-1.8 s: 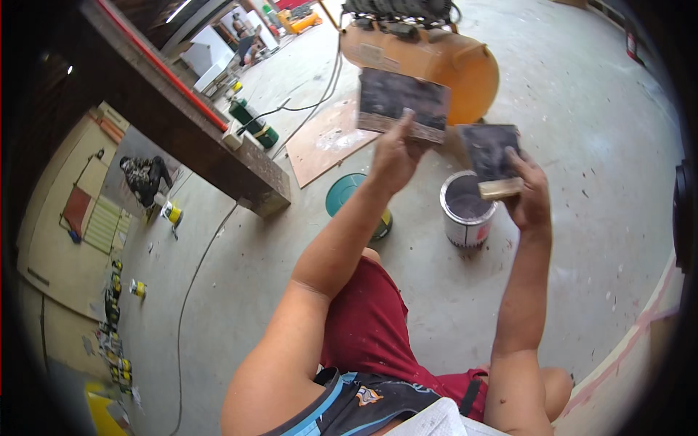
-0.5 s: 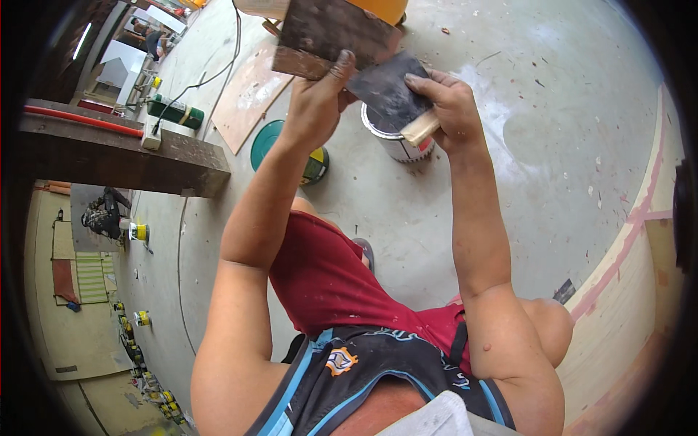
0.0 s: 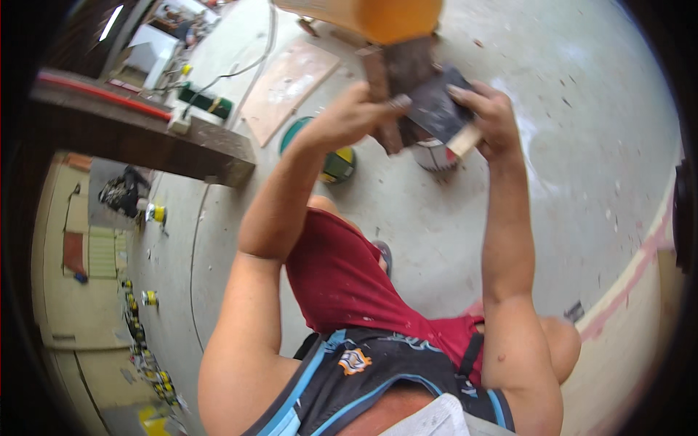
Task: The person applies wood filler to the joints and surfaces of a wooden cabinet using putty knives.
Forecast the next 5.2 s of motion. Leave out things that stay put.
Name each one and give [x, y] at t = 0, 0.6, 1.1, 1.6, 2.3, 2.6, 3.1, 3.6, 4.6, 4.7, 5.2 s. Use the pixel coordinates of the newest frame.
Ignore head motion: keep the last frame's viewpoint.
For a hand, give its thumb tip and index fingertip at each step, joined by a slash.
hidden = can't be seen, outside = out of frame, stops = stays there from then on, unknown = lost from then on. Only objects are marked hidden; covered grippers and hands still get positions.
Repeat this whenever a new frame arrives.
wide putty knife with brown handle: [401, 82] [382, 67] [404, 51] [393, 55] [370, 68] [385, 74] [388, 75] [407, 55] [372, 70] [374, 74] [383, 57]
small putty knife with pale wooden handle: [445, 111] [475, 66] [402, 101] [471, 51] [440, 75] [437, 140] [421, 149] [428, 126] [440, 79] [438, 86] [443, 94]
left hand: [406, 106]/[396, 111] [373, 65]/[383, 72] [396, 71]/[410, 88] [379, 51]/[384, 41] [363, 68]/[362, 51] [380, 71]/[378, 48] [379, 72]/[375, 49] [383, 53]/[407, 44] [381, 75]/[380, 54] [382, 80]/[381, 58] [383, 66]/[375, 40]
right hand: [456, 91]/[449, 88] [492, 56]/[487, 52] [418, 77]/[397, 72] [490, 56]/[486, 53] [433, 91]/[433, 65] [435, 99]/[426, 84] [434, 107]/[420, 87] [443, 70]/[448, 59] [432, 97]/[428, 75] [430, 103]/[423, 81] [432, 94]/[432, 81]

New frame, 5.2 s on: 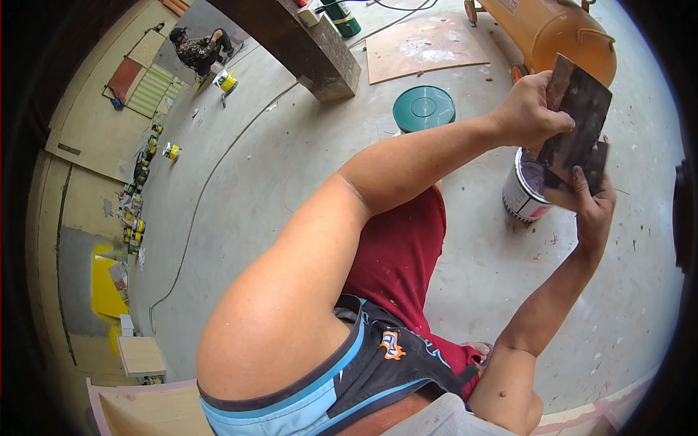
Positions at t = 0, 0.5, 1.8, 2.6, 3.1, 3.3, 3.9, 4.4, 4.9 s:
wide putty knife with brown handle: [574, 114] [564, 100] [571, 107] [561, 75] [575, 133] [570, 152] [562, 81] [580, 118] [576, 106]
small putty knife with pale wooden handle: [583, 174] [608, 159] [617, 164] [591, 181] [580, 174] [582, 184] [562, 184] [642, 176] [625, 154]
left hand: [570, 121]/[576, 95] [570, 110]/[572, 87] [576, 119]/[581, 108] [564, 79]/[558, 60] [579, 146]/[586, 136] [580, 164]/[584, 152] [569, 70]/[572, 94] [586, 116]/[582, 111] [584, 110]/[581, 86]
right hand: [578, 168]/[581, 157] [586, 157]/[598, 149] [591, 164]/[605, 153] [610, 179]/[608, 170] [603, 167]/[598, 161] [595, 185]/[598, 166] [585, 169]/[574, 152] [653, 198]/[647, 189] [612, 158]/[632, 155]

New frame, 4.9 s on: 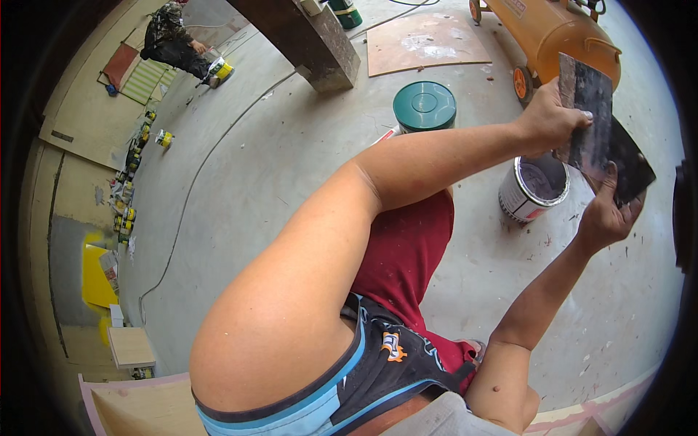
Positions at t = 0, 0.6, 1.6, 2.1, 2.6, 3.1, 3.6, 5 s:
wide putty knife with brown handle: [583, 113] [570, 88] [582, 113] [565, 84] [556, 78] hidden hidden [450, 174]
small putty knife with pale wooden handle: [628, 163] [587, 175] [611, 177] [592, 156] [601, 287] hidden hidden [544, 202]
left hand: [591, 117]/[589, 94] [573, 75]/[572, 72] [576, 105]/[582, 101] [570, 85]/[569, 71] [542, 78]/[541, 71] [462, 65]/[465, 81] [444, 7]/[460, 25] [436, 166]/[447, 165]
right hand: [616, 166]/[635, 164] [601, 175]/[600, 166] [610, 184]/[624, 167] [591, 182]/[595, 169] [614, 278]/[618, 280] [655, 273]/[662, 278] [666, 221]/[670, 219] [543, 190]/[544, 192]

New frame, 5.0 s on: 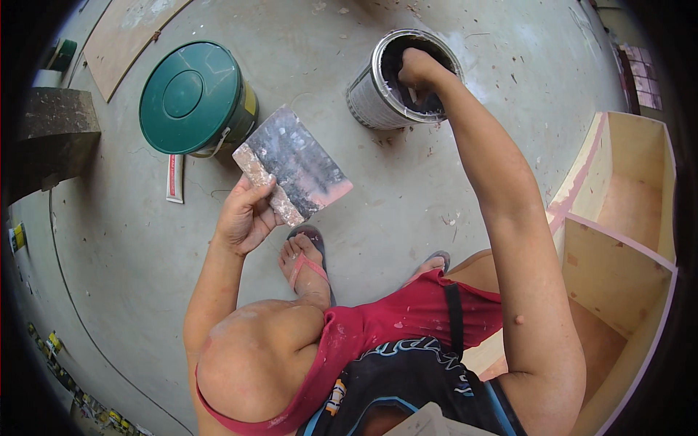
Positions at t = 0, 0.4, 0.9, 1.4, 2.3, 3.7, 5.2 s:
wide putty knife with brown handle: [292, 166] [315, 128] [320, 111] [294, 128] [416, 78] [386, 98] outside
small putty knife with pale wooden handle: [417, 92] [445, 69] [403, 60] [394, 72] [491, 121] [465, 109] [557, 167]
left hand: [267, 177]/[275, 152] [308, 151]/[304, 119] [306, 136]/[304, 102] [291, 151]/[283, 119] [404, 121]/[414, 65] [392, 163]/[397, 118] [211, 134]/[205, 102]
right hand: [409, 80]/[408, 78] [461, 76]/[459, 55] [416, 60]/[405, 54] [406, 71]/[400, 68] [499, 145]/[511, 128] [483, 124]/[481, 101] [558, 206]/[557, 191]

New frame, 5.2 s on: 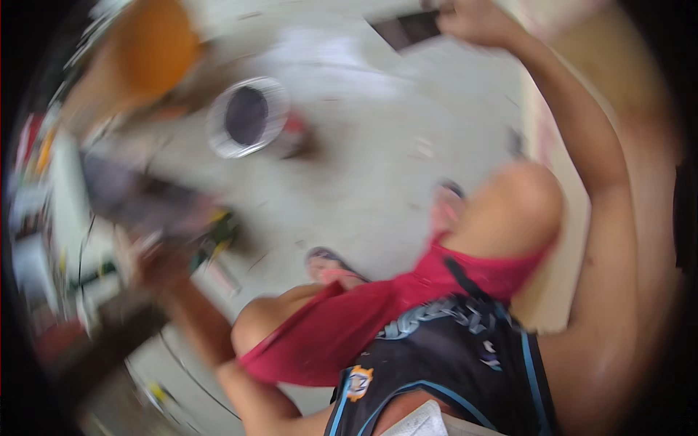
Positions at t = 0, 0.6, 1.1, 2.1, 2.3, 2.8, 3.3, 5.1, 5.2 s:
wide putty knife with brown handle: [142, 202] [356, 4] [408, 56] [464, 6] [482, 11] [475, 28] [482, 16] [483, 24] [485, 25]
small putty knife with pale wooden handle: [408, 28] [558, 241] [548, 212] [599, 97] [552, 85] [618, 46] [586, 34] [547, 51] [549, 48]
left hand: [208, 250]/[191, 239] [347, 31]/[328, 14] [380, 57]/[393, 48] [457, 41]/outside [477, 29]/[478, 4] [446, 43]/[467, 14] [454, 29]/[471, 10] [492, 69]/[479, 20] [496, 73]/[484, 24]
right hand: [461, 52]/[439, 44] [563, 239]/[567, 235] [553, 212]/[558, 211] [607, 102]/[604, 78] [579, 91]/[577, 67] [614, 88]/[631, 53] [605, 82]/[586, 43] [569, 60]/[560, 37] [571, 57]/[561, 34]

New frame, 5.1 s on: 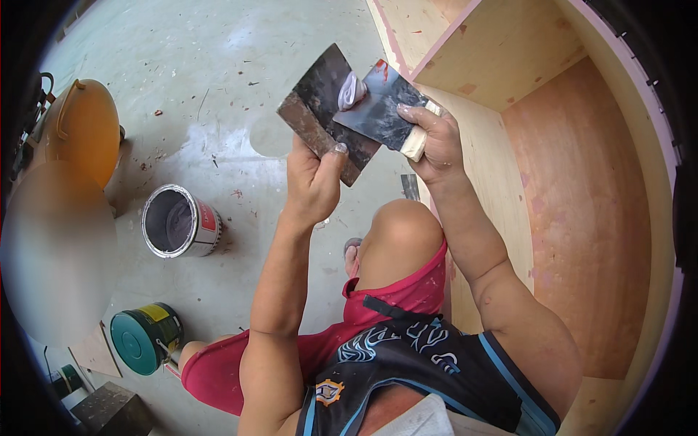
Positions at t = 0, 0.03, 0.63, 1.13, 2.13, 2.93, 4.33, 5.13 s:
wide putty knife with brown handle: [327, 111] [329, 112] [302, 106] [314, 116] [325, 118] [310, 112] [289, 86] [280, 106]
small putty knife with pale wooden handle: [388, 109] [389, 106] [368, 128] [378, 106] [401, 77] [351, 86] [359, 84] [369, 109]
left hand: [339, 147]/[324, 108] [343, 149]/[329, 110] [309, 152]/[315, 111] [292, 159]/[296, 110] [306, 135]/[320, 105] [290, 141]/[299, 103] [327, 146]/[307, 104] [274, 154]/[277, 94]
right hand: [407, 109]/[399, 91] [408, 106]/[400, 88] [402, 163]/[369, 158] [413, 131]/[384, 111] [433, 102]/[400, 88] [402, 119]/[365, 93] [382, 79]/[370, 68] [373, 118]/[342, 92]

